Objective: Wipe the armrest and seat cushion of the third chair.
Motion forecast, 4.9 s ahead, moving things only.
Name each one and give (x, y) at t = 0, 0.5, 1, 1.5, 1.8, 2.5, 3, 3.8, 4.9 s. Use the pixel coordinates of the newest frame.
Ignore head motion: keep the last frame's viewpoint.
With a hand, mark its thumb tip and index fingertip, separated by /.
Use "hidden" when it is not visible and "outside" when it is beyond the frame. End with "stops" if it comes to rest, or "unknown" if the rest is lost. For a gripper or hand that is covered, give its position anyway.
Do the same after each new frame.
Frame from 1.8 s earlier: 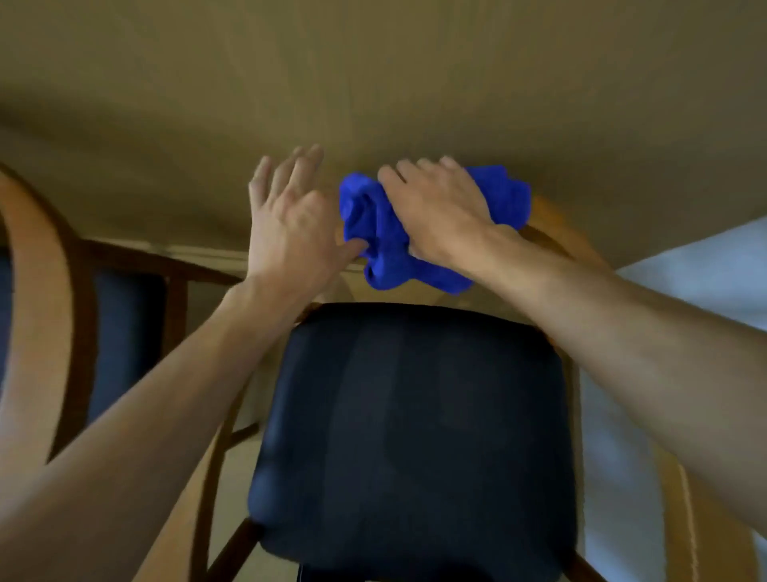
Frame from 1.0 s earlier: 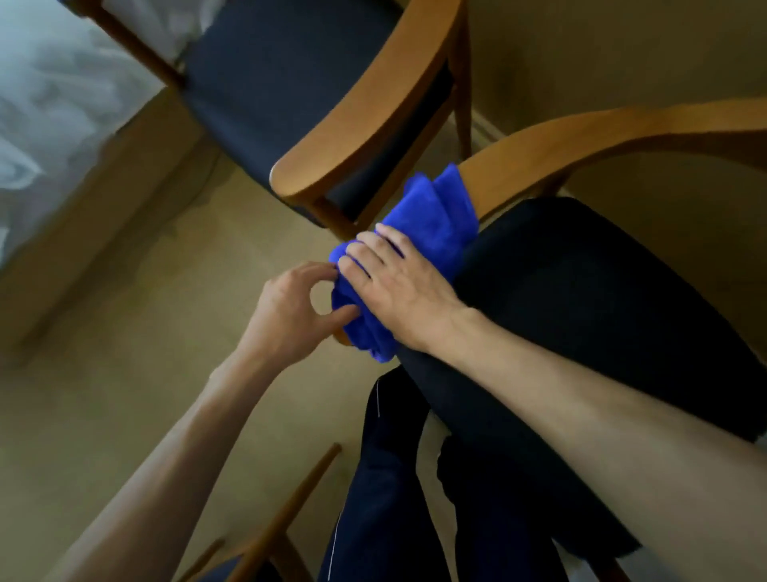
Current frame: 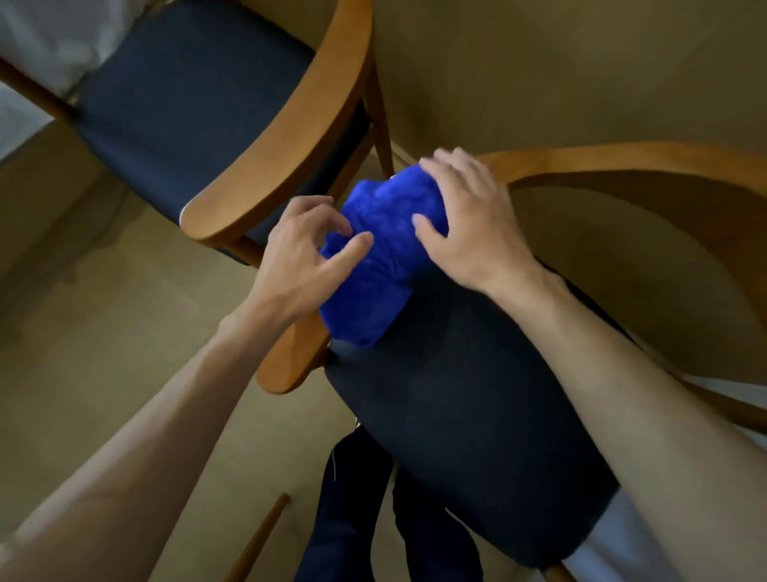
blue cleaning cloth: (379, 250) (396, 256) (628, 247) (530, 361) (525, 366) (546, 333) (513, 359) (502, 331) (515, 347)
left hand: (372, 234)/(354, 223) (386, 273)/(393, 254) (603, 230)/(608, 203) (476, 419)/(488, 403) (507, 352)/(512, 324) (528, 302)/(539, 285) (492, 367)/(516, 331) (459, 329)/(496, 312) (476, 343)/(511, 325)
right hand: (416, 219)/(429, 156) (429, 287)/(443, 254) (687, 246)/(703, 207) (509, 452)/(515, 436) (564, 387)/(582, 364) (584, 351)/(593, 328) (531, 385)/(534, 335) (511, 373)/(522, 328) (538, 381)/(532, 331)

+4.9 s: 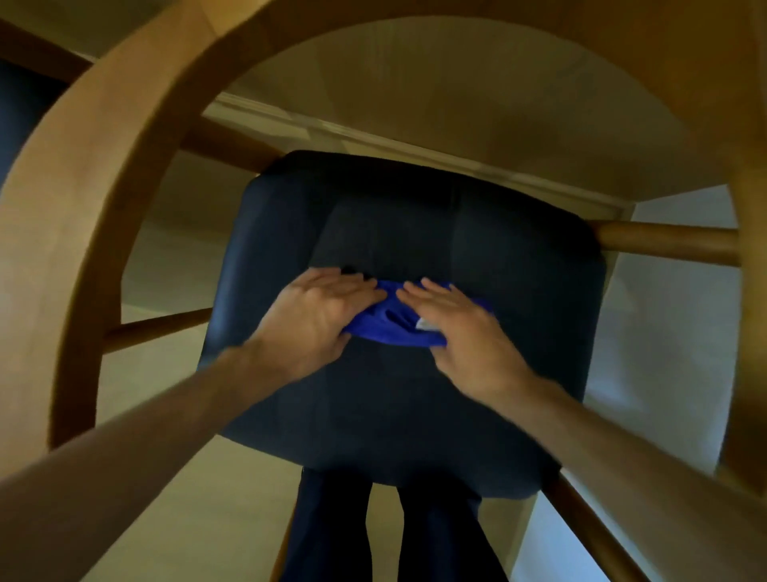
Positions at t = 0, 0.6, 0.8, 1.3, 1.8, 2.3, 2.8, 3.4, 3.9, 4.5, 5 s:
blue cleaning cloth: (393, 316) (464, 311) (466, 331) (513, 283) (601, 239) (578, 334) (528, 378) (528, 316) (469, 320) (333, 395) (285, 334)
left hand: (343, 335)/(375, 292) (406, 326)/(450, 289) (419, 323)/(463, 295) (459, 287)/(504, 257) (568, 217)/(600, 195) (541, 307)/(574, 298) (488, 356)/(540, 335) (480, 305)/(522, 279) (409, 309)/(447, 273) (291, 379)/(336, 352) (249, 351)/(252, 298)
right hand: (438, 343)/(405, 286) (493, 359)/(484, 298) (503, 356)/(486, 306) (525, 332)/(539, 272) (615, 270)/(627, 234) (588, 370)/(609, 325) (534, 425)/(549, 380) (541, 372)/(561, 316) (498, 367)/(513, 306) (377, 435)/(355, 374) (334, 361)/(300, 307)

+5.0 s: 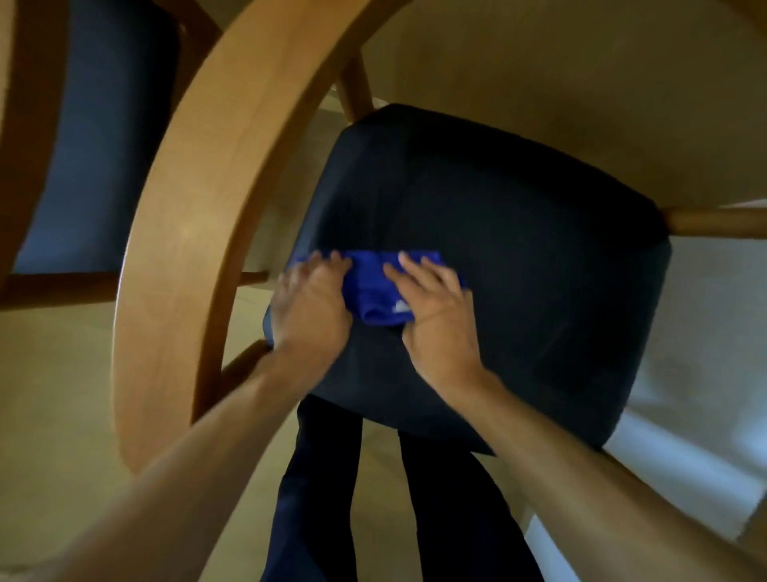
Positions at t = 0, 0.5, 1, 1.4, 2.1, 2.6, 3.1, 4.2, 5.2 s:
blue cleaning cloth: (372, 286) (378, 117) (355, 238) (349, 179) (377, 166) (380, 133) (434, 336) (280, 282) (404, 315)
left hand: (334, 299)/(341, 248) (329, 135)/(331, 103) (325, 274)/(318, 220) (307, 219)/(313, 171) (330, 188)/(340, 155) (341, 144)/(347, 118) (397, 360)/(402, 321) (291, 335)/(244, 294) (398, 361)/(379, 314)
right hand: (417, 316)/(390, 260) (435, 118)/(402, 73) (425, 233)/(377, 208) (399, 179)/(362, 138) (431, 171)/(392, 126) (418, 152)/(385, 92) (488, 342)/(430, 310) (293, 265)/(252, 265) (453, 334)/(412, 315)

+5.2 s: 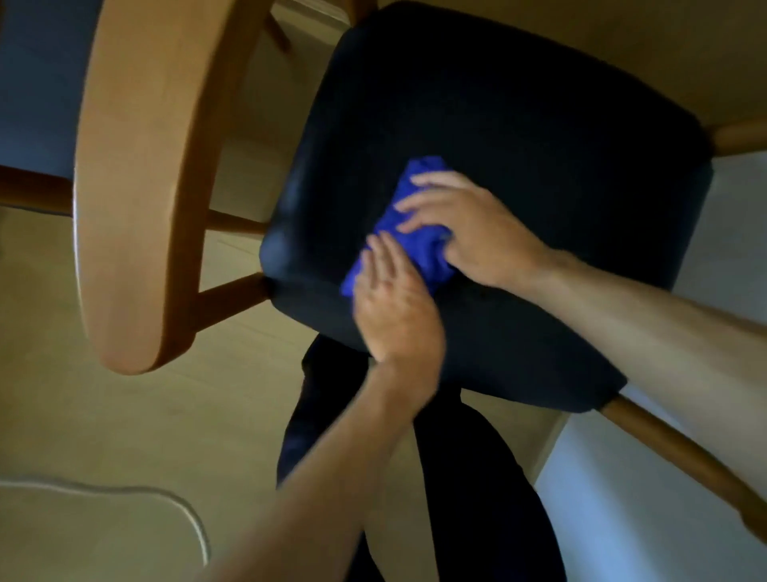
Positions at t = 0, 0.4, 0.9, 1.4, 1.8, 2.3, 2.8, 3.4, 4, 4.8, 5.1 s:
blue cleaning cloth: (405, 233) (397, 222) (575, 296) (414, 227) (598, 297) (464, 249) (702, 280) (633, 330) (571, 368) (466, 346) (556, 402)
left hand: (398, 282)/(379, 236) (379, 290)/(356, 235) (552, 343)/(549, 303) (418, 297)/(393, 245) (580, 343)/(568, 293) (446, 317)/(441, 268) (649, 260)/(700, 241) (596, 291)/(643, 294) (549, 347)/(600, 352) (421, 331)/(479, 323) (517, 373)/(566, 364)
right hand: (459, 251)/(414, 234) (433, 227)/(388, 216) (626, 322)/(571, 294) (439, 229)/(404, 231) (623, 290)/(581, 278) (505, 273)/(466, 251) (721, 299)/(737, 273) (638, 363)/(669, 332) (560, 416)/(586, 372) (451, 387)/(487, 357) (545, 448)/(582, 416)

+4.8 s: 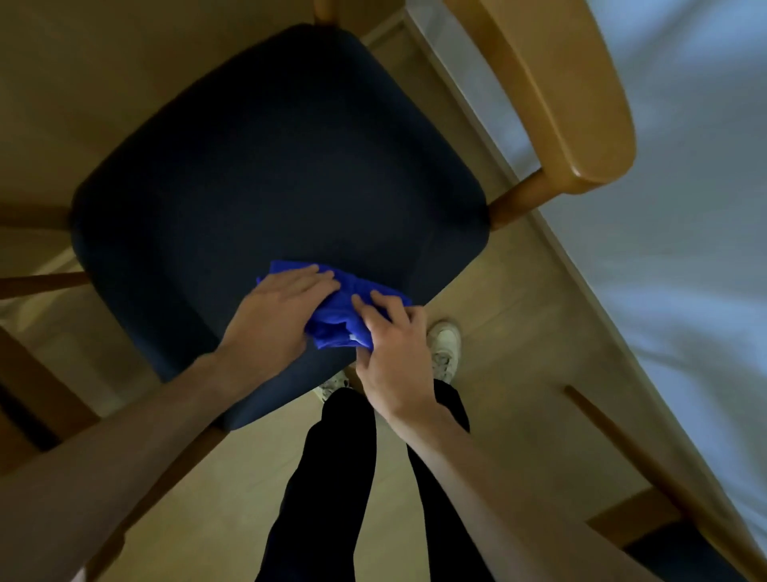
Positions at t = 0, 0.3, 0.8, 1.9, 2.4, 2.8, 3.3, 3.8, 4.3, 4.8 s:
blue cleaning cloth: (339, 306) (429, 265) (436, 259) (419, 268) (254, 387) (207, 417) (232, 341) (148, 364) (249, 371) (189, 370)
left hand: (301, 333)/(328, 284) (384, 281)/(401, 238) (409, 243)/(443, 219) (393, 248)/(420, 232) (231, 370)/(262, 356) (170, 397)/(188, 398) (199, 386)/(198, 363) (176, 409)/(110, 388) (268, 423)/(221, 386) (240, 405)/(180, 388)
right hand: (363, 340)/(359, 295) (464, 298)/(456, 251) (432, 311)/(453, 259) (424, 316)/(439, 270) (255, 443)/(266, 390) (236, 447)/(222, 419) (259, 346)/(220, 332) (158, 352)/(122, 358) (273, 353)/(240, 373) (188, 344)/(165, 382)

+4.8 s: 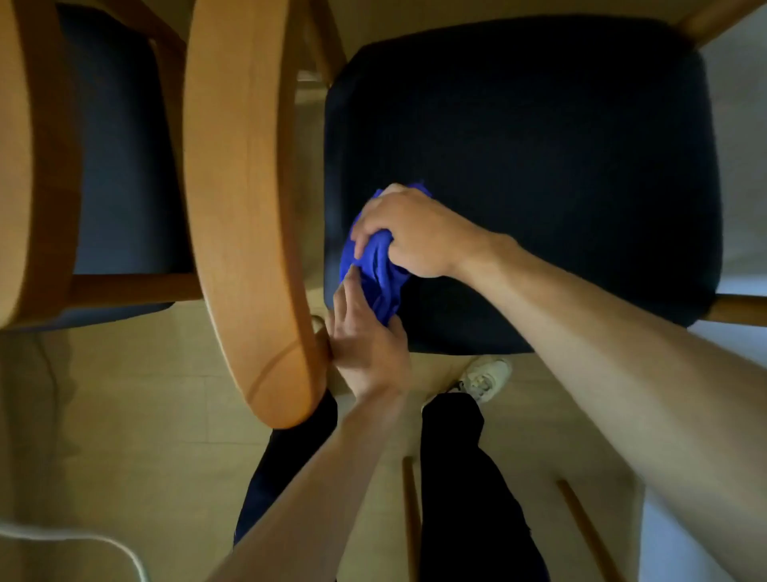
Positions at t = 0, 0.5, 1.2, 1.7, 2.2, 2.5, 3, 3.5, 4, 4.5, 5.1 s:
blue cleaning cloth: (376, 259) (609, 302) (587, 292) (683, 182) (599, 213) (594, 216) (678, 136) (678, 20) (640, 58) (432, 35) (657, 19)
left hand: (388, 318)/(352, 268) (594, 361)/(592, 308) (594, 353)/(597, 309) (621, 163)/(649, 121) (536, 285)/(556, 253) (514, 206)/(528, 153) (497, 246)/(553, 117) (489, 239)/(546, 113) (470, 179)/(482, 48) (473, 178)/(470, 78) (470, 179)/(475, 55)
right hand: (400, 238)/(357, 256) (651, 305)/(602, 308) (638, 322)/(616, 318) (744, 172)/(729, 137) (592, 301)/(596, 256) (544, 261)/(573, 145) (691, 102)/(754, 60) (674, 17)/outside (630, 27)/(650, 2) (397, 36)/(391, 10) outside

